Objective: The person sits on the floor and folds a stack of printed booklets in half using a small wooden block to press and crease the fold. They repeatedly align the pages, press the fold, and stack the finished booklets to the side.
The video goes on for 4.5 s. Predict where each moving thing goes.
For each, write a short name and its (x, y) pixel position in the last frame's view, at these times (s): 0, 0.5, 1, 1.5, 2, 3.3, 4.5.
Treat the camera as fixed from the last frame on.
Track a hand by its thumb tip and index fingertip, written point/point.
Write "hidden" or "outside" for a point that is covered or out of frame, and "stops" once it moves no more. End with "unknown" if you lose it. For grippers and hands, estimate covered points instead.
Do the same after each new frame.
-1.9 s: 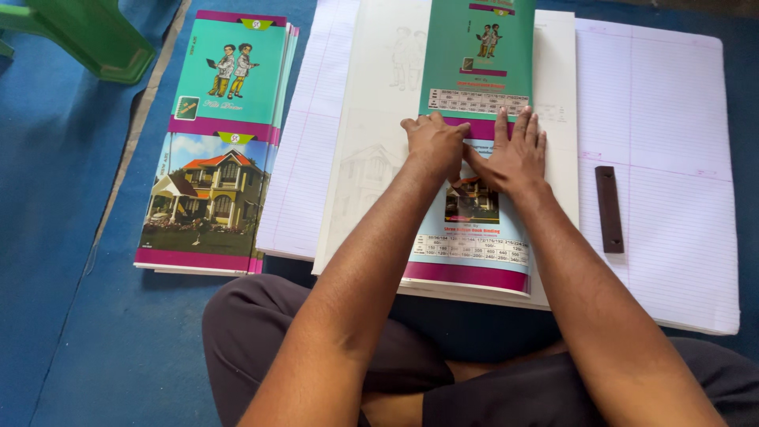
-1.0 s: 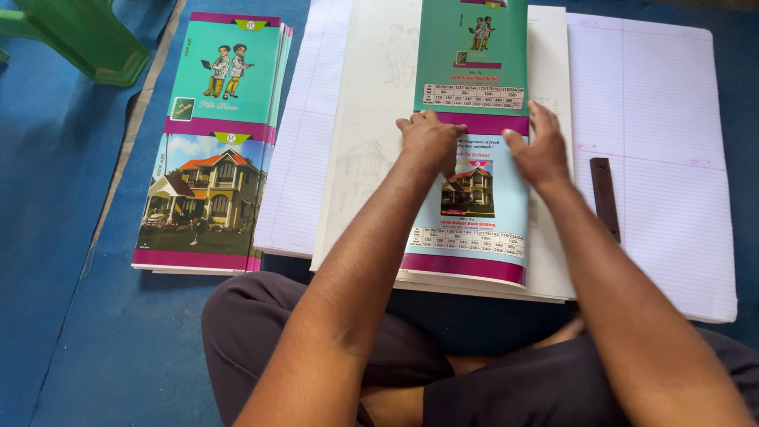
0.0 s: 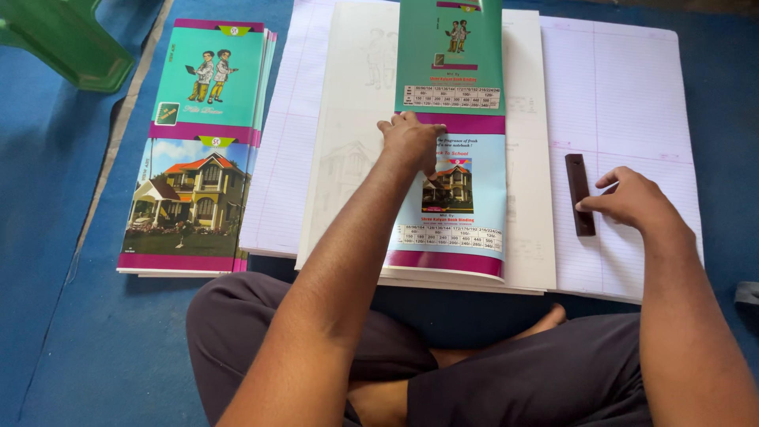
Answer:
folded green and magenta booklet cover: (452, 126) (453, 126) (452, 127) (452, 127) (452, 128) (456, 148) (456, 162)
dark brown wooden block: (580, 195) (582, 183) (515, 149) (490, 165) (491, 138) (490, 93) (493, 49)
left hand: (429, 182)/(442, 128) (432, 184)/(444, 130) (433, 182)/(444, 129) (432, 180)/(443, 124) (433, 177)/(445, 125) (435, 197)/(449, 149) (439, 208)/(449, 162)
right hand: (577, 208)/(602, 186) (580, 194)/(595, 171) (529, 176)/(518, 140) (516, 181)/(490, 169) (503, 150)/(494, 149) (497, 100)/(497, 102) (503, 64)/(497, 57)

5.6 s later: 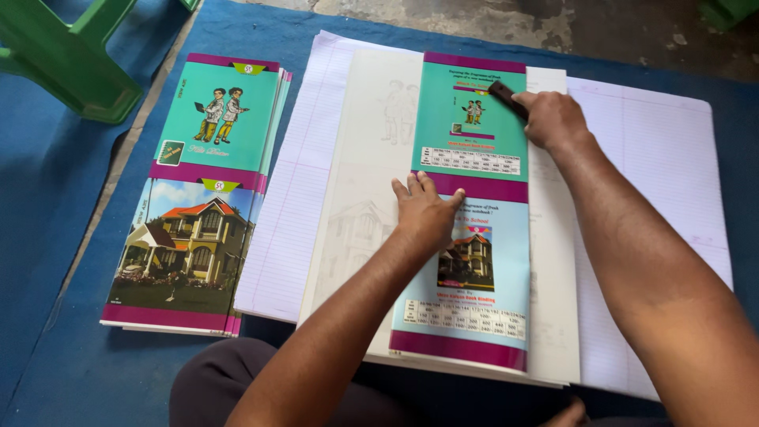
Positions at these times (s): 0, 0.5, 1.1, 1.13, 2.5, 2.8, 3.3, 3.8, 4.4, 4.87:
folded green and magenta booklet cover: (470, 190) (471, 177) (470, 161) (469, 161) (471, 151) (471, 150) (473, 151) (473, 149) (471, 147) (468, 145)
dark brown wooden block: (512, 101) (511, 142) (507, 156) (506, 156) (506, 234) (503, 248) (505, 274) (503, 300) (501, 305) (515, 283)
left hand: (447, 242)/(462, 190) (451, 231)/(465, 178) (451, 217)/(461, 160) (451, 217)/(455, 157) (452, 206)/(441, 144) (452, 205)/(442, 143) (454, 204)/(444, 143) (455, 203)/(445, 143) (446, 185)/(442, 158) (447, 189)/(443, 155)
right hand: (529, 122)/(514, 99) (526, 153)/(511, 135) (527, 168)/(509, 148) (527, 168)/(508, 150) (523, 242)/(505, 218) (524, 259)/(504, 233) (529, 286)/(506, 258) (532, 307)/(504, 283) (528, 307)/(500, 285) (541, 294)/(520, 265)

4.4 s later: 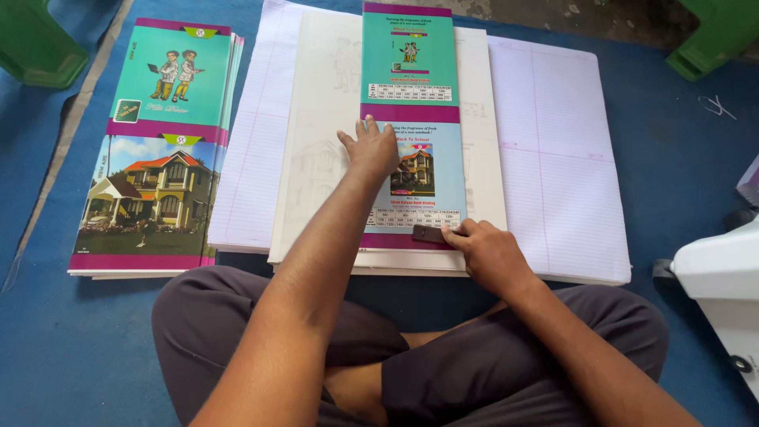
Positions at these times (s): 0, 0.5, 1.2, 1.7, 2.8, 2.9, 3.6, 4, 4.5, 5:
folded green and magenta booklet cover: (410, 115) (407, 112) (403, 112) (402, 113) (403, 103) (402, 99) (390, 91) (368, 98) (319, 94) (316, 110)
dark brown wooden block: (441, 236) (453, 218) (545, 193) stops
left hand: (391, 152)/(386, 128) (392, 154)/(386, 124) (389, 158)/(380, 124) (384, 149)/(367, 120) (408, 172)/(391, 161) (439, 166)/(404, 141) (426, 145)/(405, 112) (378, 128)/(358, 87) (291, 165)/(289, 125) (279, 196)/(262, 160)
right hand: (467, 245)/(443, 229) (477, 233)/(458, 211) (544, 208)/(544, 185) (487, 187)/(495, 171) (452, 180)/(451, 163) (458, 171)/(448, 155) (476, 157)/(427, 169) (476, 158)/(429, 177) (473, 161)/(431, 181) (476, 166)/(435, 187)

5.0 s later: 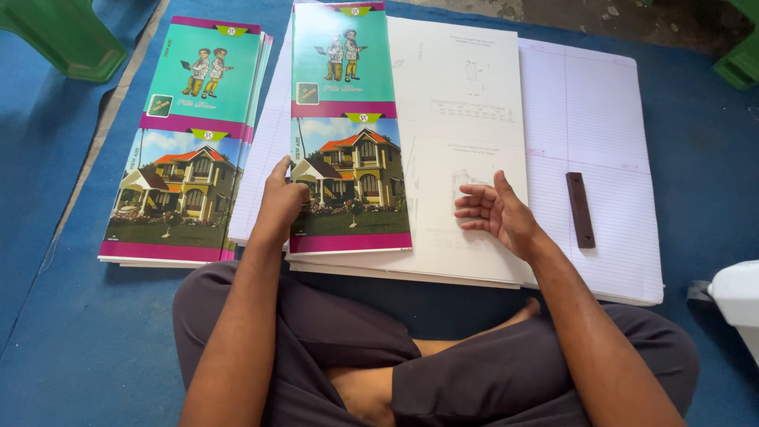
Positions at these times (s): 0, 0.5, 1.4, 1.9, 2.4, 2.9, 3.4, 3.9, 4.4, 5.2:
folded green and magenta booklet cover: (344, 110) (340, 108) (221, 94) (187, 114) (196, 130) stops
printed cover sheet with white reverse: (412, 140) (412, 140) (412, 140) (412, 140) (412, 140) (412, 140) (417, 134) (422, 135) (438, 134) (445, 136)
left hand: (303, 194)/(289, 157) (302, 182)/(284, 153) (168, 159)/(147, 118) (130, 178)/(106, 137) (118, 182)/(104, 152) (286, 156)/(282, 147) (304, 178)/(298, 151) (300, 171)/(296, 154) (329, 166)/(323, 158) (348, 173)/(341, 155)
right hand: (505, 173)/(460, 192) (505, 173)/(462, 192) (514, 172)/(470, 193) (515, 174)/(472, 194) (515, 175)/(474, 195) (503, 193)/(504, 186) (514, 201)/(528, 207) (528, 191)/(535, 186) (553, 192)/(559, 184) (570, 185)/(572, 171)

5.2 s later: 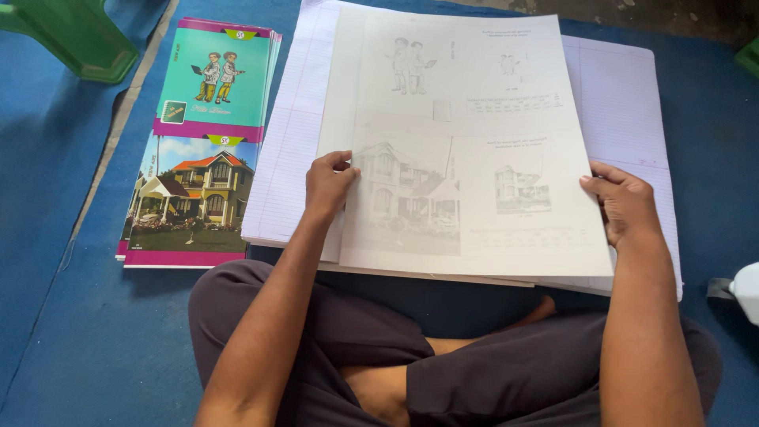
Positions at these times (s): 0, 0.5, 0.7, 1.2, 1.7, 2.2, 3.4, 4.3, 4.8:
printed cover sheet with white reverse: (457, 132) (477, 130) (488, 130) (493, 129) (499, 125) (500, 118) (474, 106) (454, 118) (454, 124)
left hand: (357, 170)/(350, 152) (376, 170)/(368, 153) (386, 171)/(379, 155) (390, 171)/(385, 158) (394, 169)/(390, 156) (390, 166)/(393, 167) (427, 120)/(419, 150) (418, 139)/(416, 146) (417, 145)/(398, 158)
right hand: (583, 179)/(584, 165) (631, 148)/(612, 137) (646, 144)/(623, 130) (634, 134)/(609, 118) (613, 125)/(594, 106) (551, 127)/(543, 101) (434, 169)/(433, 146) (470, 117)/(489, 86) (460, 131)/(479, 100)

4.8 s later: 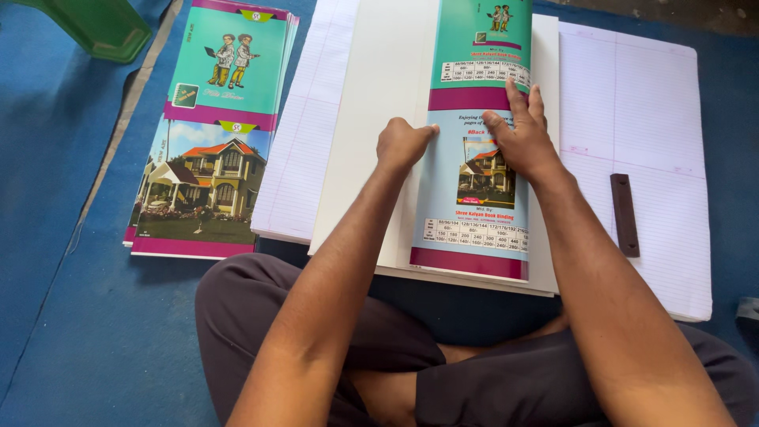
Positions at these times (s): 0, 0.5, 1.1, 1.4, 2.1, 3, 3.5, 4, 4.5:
printed cover sheet with white reverse: (479, 107) (475, 111) (474, 110) (475, 111) (475, 113) (473, 123) (471, 129) stops
left hand: (436, 129)/(414, 143) (428, 144)/(406, 138) (418, 145)/(406, 132) (414, 143)/(407, 133) (410, 143)/(409, 133) (433, 141)/(435, 140) (443, 164)/(445, 143) (452, 191)/(447, 136) (445, 191)/(458, 127)
right hand: (485, 115)/(508, 81) (475, 122)/(500, 87) (472, 124)/(496, 88) (471, 124)/(497, 90) (469, 126)/(495, 94) (466, 136)/(490, 106) (463, 142)/(485, 113) stops

